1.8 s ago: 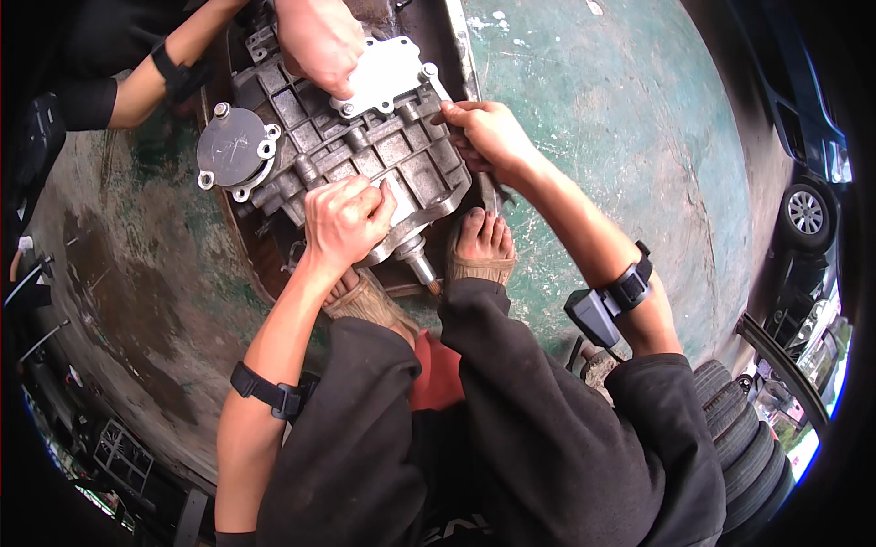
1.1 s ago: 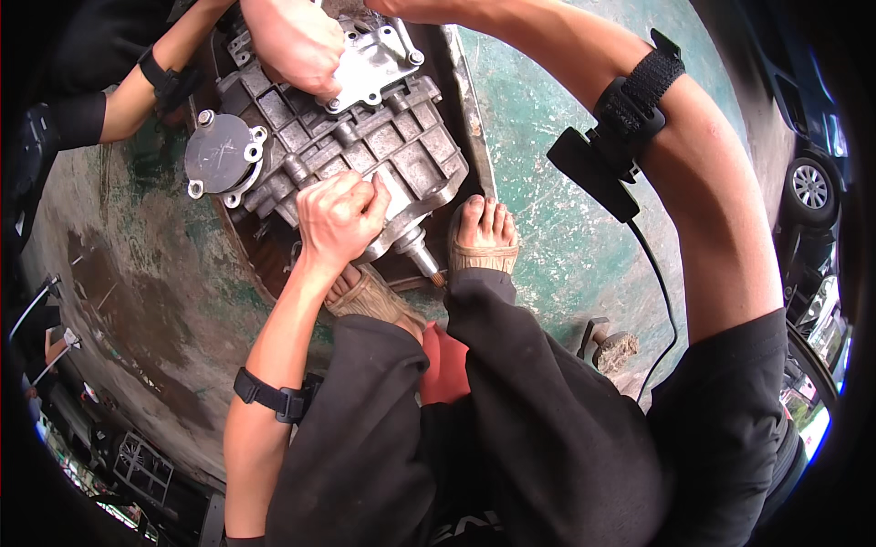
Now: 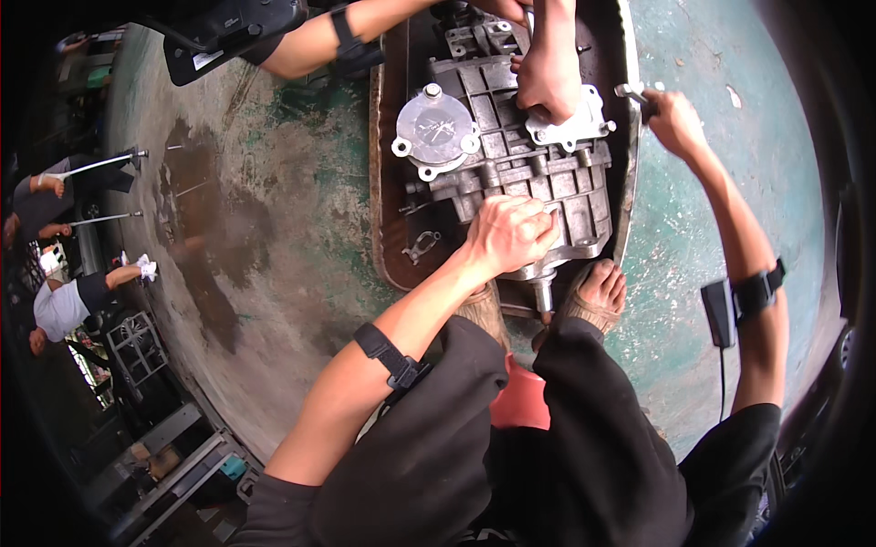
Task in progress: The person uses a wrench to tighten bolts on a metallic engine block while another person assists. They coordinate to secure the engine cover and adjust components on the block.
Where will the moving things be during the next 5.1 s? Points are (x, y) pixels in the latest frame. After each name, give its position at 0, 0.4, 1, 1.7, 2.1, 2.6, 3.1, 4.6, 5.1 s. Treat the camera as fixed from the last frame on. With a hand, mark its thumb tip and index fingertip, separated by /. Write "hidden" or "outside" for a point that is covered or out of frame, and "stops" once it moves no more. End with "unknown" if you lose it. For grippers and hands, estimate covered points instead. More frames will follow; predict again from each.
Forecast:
silver combination wrench: (641, 100) (634, 211) (598, 195) (628, 166) (630, 126) (628, 77) (607, 59) (599, 104) (604, 110)
left hand: (554, 220)/(538, 228) (548, 217)/(531, 230) (549, 215)/(530, 230) (569, 217)/(554, 221) (576, 215)/(556, 213) (551, 224)/(539, 226) (548, 220)/(534, 230) (547, 214)/(527, 231) (547, 213)/(526, 231)
right hand: (652, 112)/(644, 107) (641, 181)/(620, 199) (605, 162)/(585, 179) (630, 163)/(622, 178) unknown

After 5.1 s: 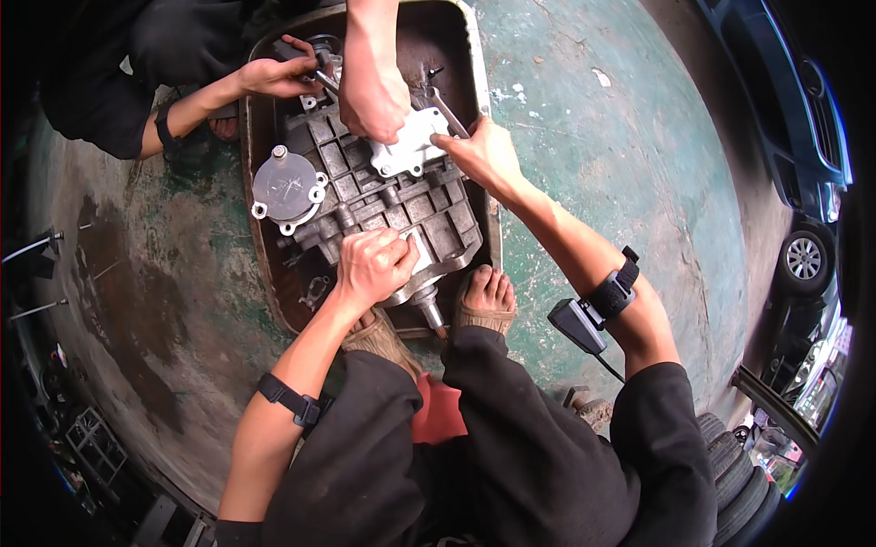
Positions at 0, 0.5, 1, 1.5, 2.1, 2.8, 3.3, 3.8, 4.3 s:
silver combination wrench: (456, 126) (460, 121) (489, 163) (430, 231) (420, 231) (425, 210) (432, 211) (488, 247) (456, 238)
right hand: (448, 140)/(466, 140) (454, 125)/(466, 127) (479, 144)/(478, 162) (421, 203)/(410, 222) (408, 204)/(409, 231) (415, 203)/(426, 217) (421, 222)/(433, 222) (469, 257)/(448, 235) (473, 270)/(461, 242)

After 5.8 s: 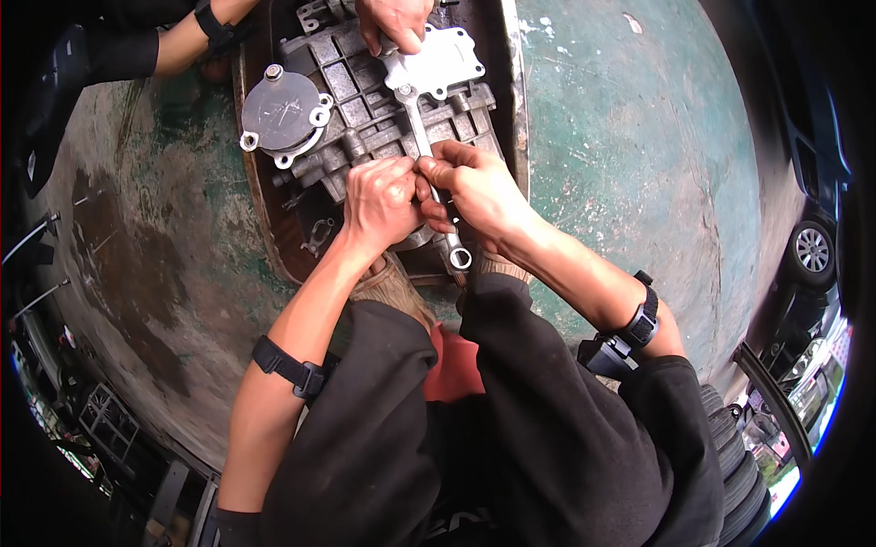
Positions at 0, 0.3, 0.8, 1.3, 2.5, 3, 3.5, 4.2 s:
silver combination wrench: (430, 171) (430, 171) (464, 125) (433, 50) (446, 153) (439, 173) (408, 179) (514, 93)
left hand: (426, 191)/(409, 194) (424, 194)/(409, 199) (428, 186)/(411, 197) (421, 184)/(406, 199) (428, 178)/(415, 194) (430, 186)/(416, 191) (389, 189)/(384, 173) (370, 161)/(368, 149)
right hand: (422, 160)/(415, 171) (418, 157)/(413, 171) (460, 133)/(465, 137) (445, 50)/(452, 40) (447, 159)/(454, 181) (434, 162)/(434, 184) (403, 157)/(392, 179) (517, 95)/(523, 98)

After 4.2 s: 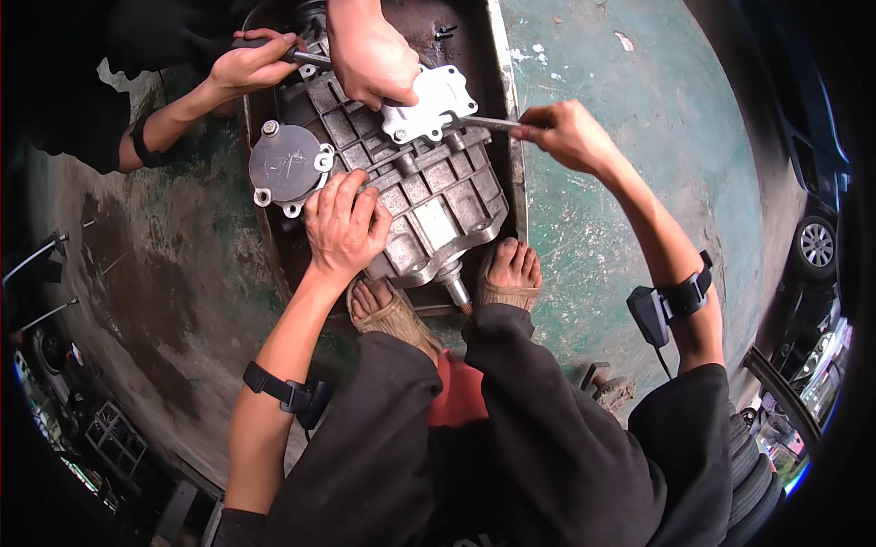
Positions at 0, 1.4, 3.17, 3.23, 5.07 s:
silver combination wrench: (509, 127) (398, 220) (442, 210) (441, 209) (432, 225)
right hand: (511, 130)/(518, 131) (396, 201)/(386, 223) (435, 206)/(438, 229) (434, 202)/(433, 227) (416, 212)/(421, 241)

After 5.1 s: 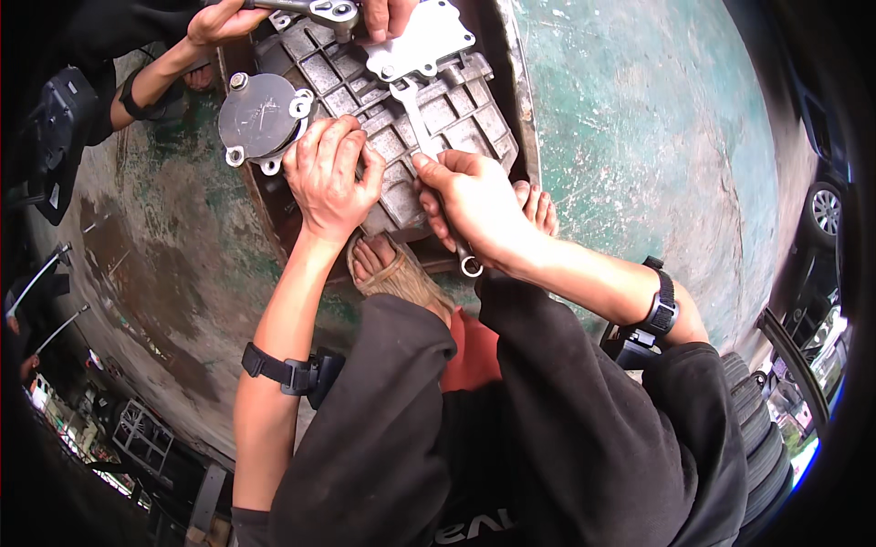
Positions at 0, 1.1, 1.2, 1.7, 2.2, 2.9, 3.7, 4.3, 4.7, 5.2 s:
silver combination wrench: (433, 170) (479, 94) (476, 83) (476, 40) (419, 40) (430, 41) (459, 46) (457, 38) (472, 82) (453, 45)
left hand: (362, 144)/(360, 134) (366, 145)/(362, 134) (365, 144)/(361, 133) (364, 147)/(362, 135) (361, 146)/(361, 136) (387, 122)/(372, 106) (400, 102)/(385, 88) (399, 103)/(384, 88) (398, 103)/(382, 88) (394, 100)/(379, 81)
right hand: (413, 155)/(421, 189) (460, 100)/(474, 117) (466, 92)/(482, 105) (489, 50)/(493, 40) (454, 51)/(456, 34) (451, 60)/(436, 41) (515, 168)/(520, 156) (458, 44)/(457, 39) (467, 91)/(480, 93) (468, 40)/(474, 35)

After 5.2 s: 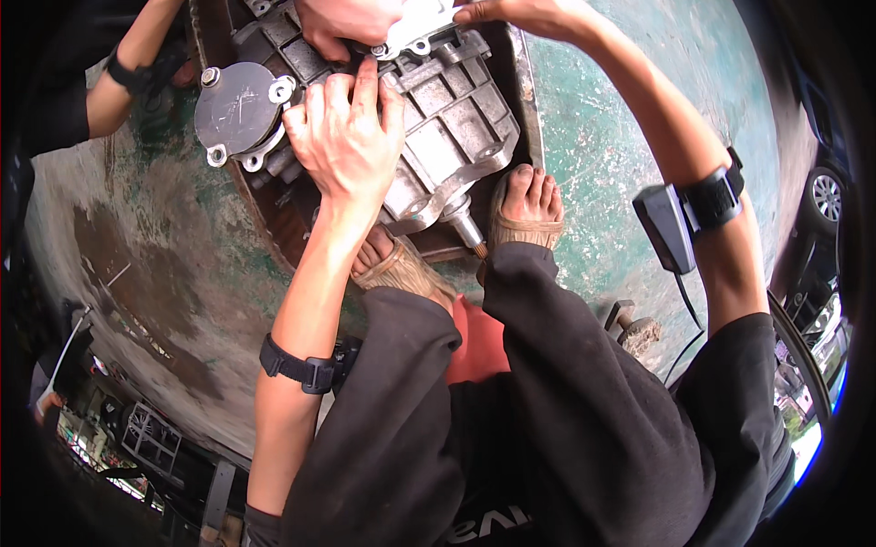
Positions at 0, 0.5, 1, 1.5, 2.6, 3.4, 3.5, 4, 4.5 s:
silver combination wrench: (446, 23) (507, 44) (436, 116) (425, 139) (408, 147) (509, 23) (504, 40) (473, 157) (438, 127)
right hand: (462, 17)/(468, 13) (513, 63)/(518, 48) (426, 130)/(445, 130) (404, 147)/(428, 148) (388, 150)/(408, 153) (503, 30)/(507, 26) (546, 1)/(557, 1) (450, 151)/(465, 159) (414, 121)/(430, 127)

